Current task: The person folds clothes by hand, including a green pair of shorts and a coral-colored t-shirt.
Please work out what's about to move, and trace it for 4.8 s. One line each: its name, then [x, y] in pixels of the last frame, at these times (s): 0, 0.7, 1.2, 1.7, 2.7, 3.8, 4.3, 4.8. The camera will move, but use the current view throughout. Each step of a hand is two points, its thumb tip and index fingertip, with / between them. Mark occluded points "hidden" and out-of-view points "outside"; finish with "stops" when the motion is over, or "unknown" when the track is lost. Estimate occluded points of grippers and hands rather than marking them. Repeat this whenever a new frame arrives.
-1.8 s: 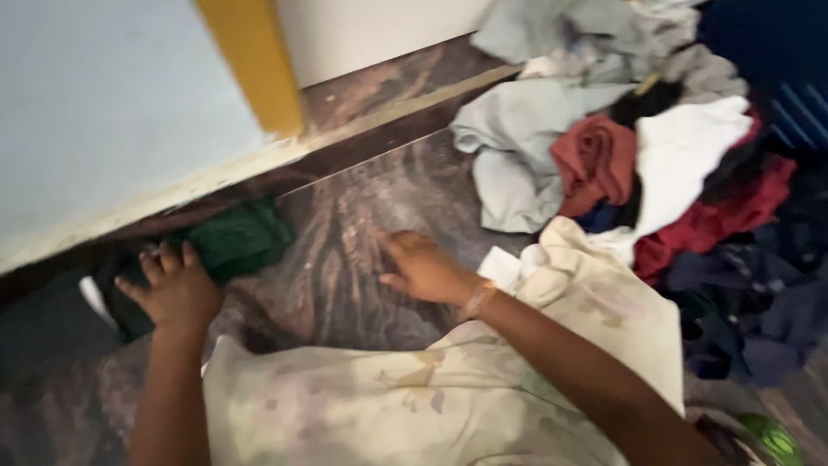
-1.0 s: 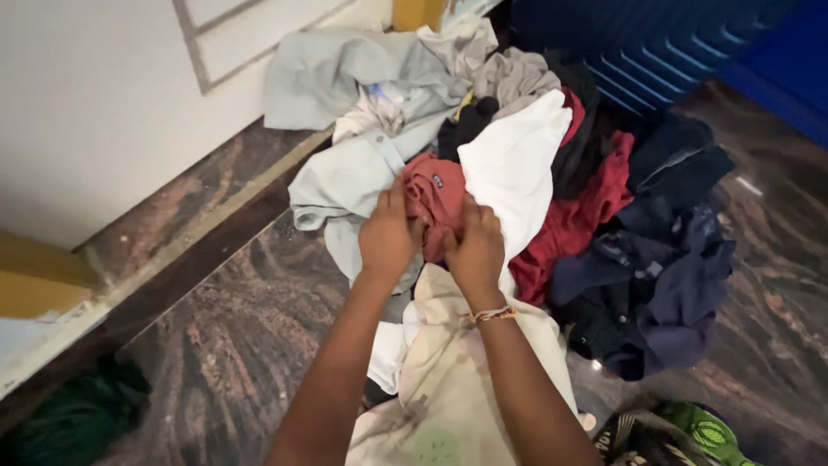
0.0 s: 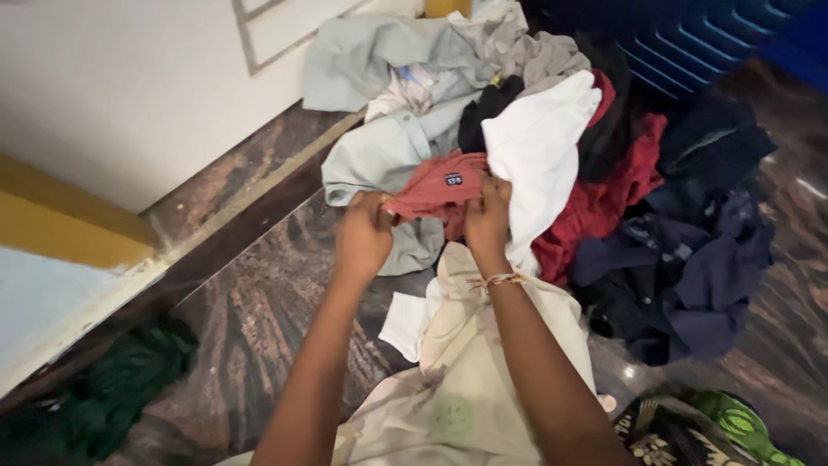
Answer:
coral t-shirt: [440, 192] [287, 298] [265, 331] [263, 360] [261, 393] outside hidden [257, 371]
left hand: [386, 209]/[389, 200] [275, 344]/[271, 314] [306, 391]/[262, 347] [225, 363]/[223, 363] [286, 360]/[275, 347] outside outside [33, 299]/outside
right hand: [475, 192]/[476, 171] [333, 370]/[310, 345] [348, 352]/[335, 323] [372, 308]/[365, 297] [327, 331]/[309, 290] [345, 358]/[369, 331] [532, 316]/[536, 305] [372, 151]/[385, 132]

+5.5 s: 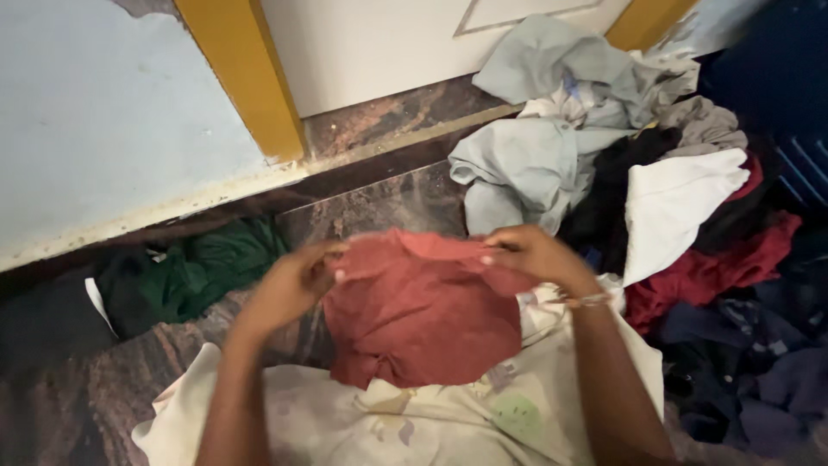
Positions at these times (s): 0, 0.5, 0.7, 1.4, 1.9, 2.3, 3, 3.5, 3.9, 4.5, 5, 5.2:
coral t-shirt: [424, 311] [422, 236] [420, 237] [422, 225] [428, 226] [420, 212] [413, 238] [412, 230] [420, 237] [424, 240] [427, 235] [431, 235]
left hand: [337, 274]/[340, 247] [323, 133]/[333, 109] [345, 147]/[351, 129] [397, 158]/[391, 132] [374, 178]/[375, 141] [404, 305]/[399, 262] [403, 297]/[395, 269] [383, 270]/[367, 239] [370, 277]/[349, 242] [425, 299]/[407, 265] stops
right hand: [490, 260]/[488, 253] [518, 96]/[522, 92] [505, 119]/[511, 116] [419, 154]/[418, 127] [515, 168]/[522, 130] [424, 315]/[420, 270] [414, 305]/[415, 264] [431, 268]/[437, 233] [468, 267]/[484, 232] [428, 304]/[443, 273] [454, 293]/[476, 260] [457, 292]/[479, 260]

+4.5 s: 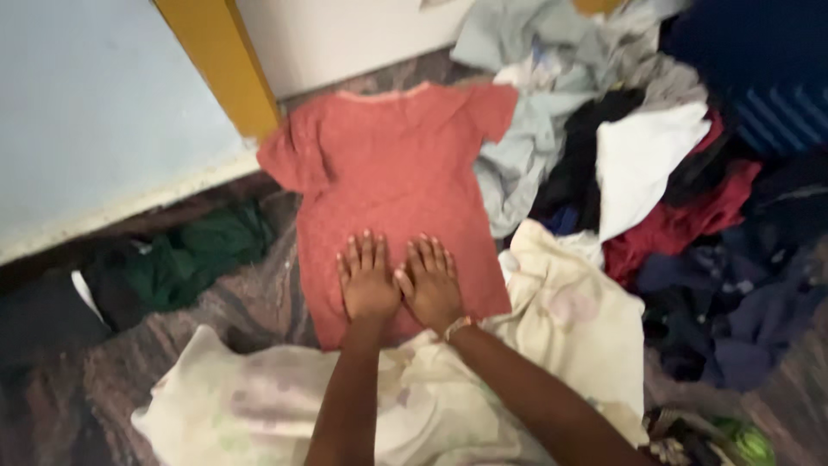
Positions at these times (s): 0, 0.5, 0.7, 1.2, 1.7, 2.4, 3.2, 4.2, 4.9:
left hand: [399, 266]/[379, 234] [400, 264]/[375, 231] [400, 266]/[372, 232] [394, 275]/[371, 233] [348, 220]/[338, 196] [347, 222]/[333, 192] [351, 224]/[333, 193] [354, 225]/[337, 194] [249, 196]/[244, 209]
right hand: [401, 270]/[415, 240] [426, 259]/[447, 225] [430, 258]/[451, 226] [427, 231]/[444, 204] [407, 208]/[410, 179] [407, 210]/[416, 180] [374, 232]/[385, 196] [430, 205]/[443, 173] [552, 117]/[558, 112]

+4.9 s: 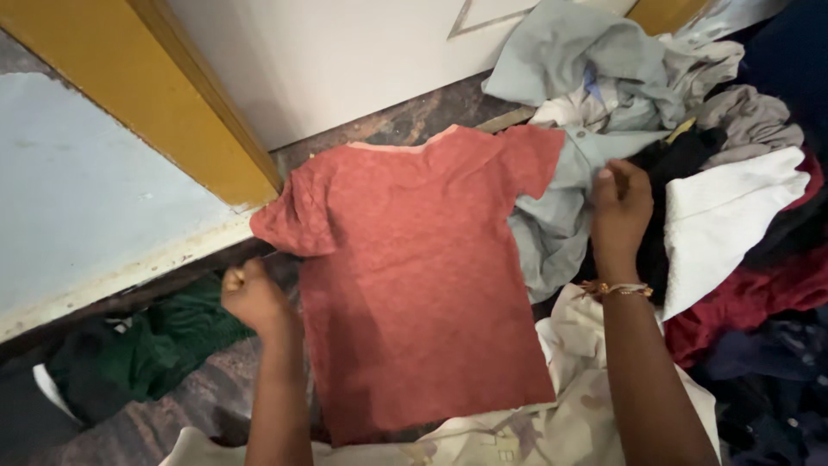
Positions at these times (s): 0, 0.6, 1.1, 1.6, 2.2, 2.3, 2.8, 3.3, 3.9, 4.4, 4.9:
coral t-shirt: [417, 278] [421, 283] [419, 280] [417, 289] [414, 306] [417, 312] [422, 310] [423, 316] [465, 314] [500, 314] [567, 405]
left hand: [259, 264]/[253, 281] [272, 244]/[279, 245] [294, 240]/[291, 238] [321, 232]/[320, 224] [407, 250]/[403, 232] [410, 251]/[407, 234] [385, 234]/[388, 230] [404, 186]/[408, 167] [375, 244]/[390, 233] [371, 290]/[383, 259] [594, 439]/[529, 294]
right hand: [600, 174]/[606, 167] [534, 169]/[552, 150] [519, 164]/[542, 145] [471, 182]/[477, 179] [416, 236]/[423, 199] [414, 238]/[414, 202] [431, 241]/[416, 218] [440, 240]/[428, 208] [529, 216]/[518, 204] [730, 277]/[759, 291] [764, 377]/[787, 410]

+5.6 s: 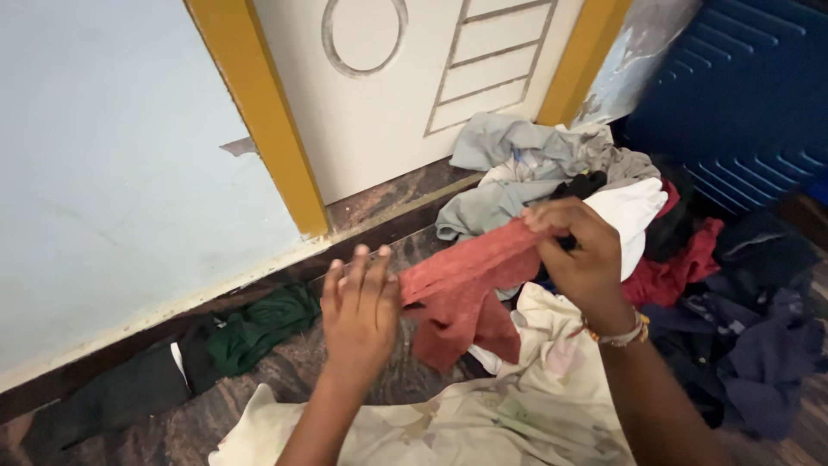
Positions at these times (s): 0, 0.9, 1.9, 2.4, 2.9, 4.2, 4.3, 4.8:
coral t-shirt: [466, 285] [463, 122] [442, 350] [424, 330] [424, 333] [439, 340] [429, 329] [438, 327]
left hand: [392, 287]/[388, 274] [390, 108]/[362, 108] [427, 337]/[425, 315] [370, 257]/[368, 260] [403, 276]/[391, 256] [456, 332]/[438, 287] [490, 372]/[470, 321] [523, 397]/[495, 348]
right hand: [543, 233]/[538, 225] [610, 77]/[608, 58] [520, 384]/[511, 378] [437, 310]/[431, 301] [412, 275]/[413, 250] [450, 316]/[447, 287] [488, 347]/[493, 326] [511, 366]/[510, 358]

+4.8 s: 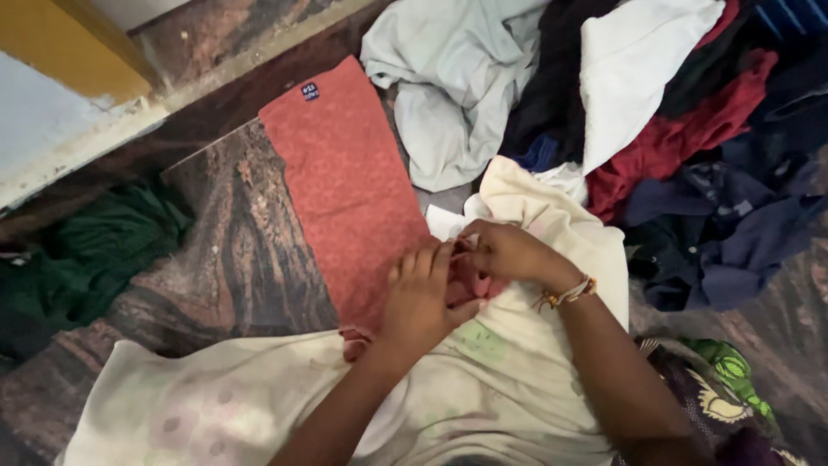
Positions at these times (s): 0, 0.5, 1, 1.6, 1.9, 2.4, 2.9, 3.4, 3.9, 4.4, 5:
coral t-shirt: [369, 214] [359, 210] [357, 214] [354, 226] [352, 219] [352, 212] [348, 212] [335, 179] [321, 164] [324, 176] [325, 170]
left hand: [480, 303]/[449, 243] [458, 270]/[447, 249] [400, 256]/[403, 253] [361, 294]/[338, 278] [399, 329]/[388, 298] [380, 333]/[369, 309] [383, 343]/[372, 297] [323, 219]/[322, 203] [341, 236]/[325, 194] [326, 243]/[288, 193] [324, 238]/[292, 189]
right hand: [468, 260]/[465, 245] [449, 248]/[448, 216] [408, 267]/[392, 234] [393, 349]/[376, 314] [404, 350]/[389, 319] [405, 344]/[379, 302] [407, 290]/[391, 280] [376, 202]/[369, 191] [334, 217]/[321, 183] [337, 222]/[343, 167] [341, 212]/[354, 163]

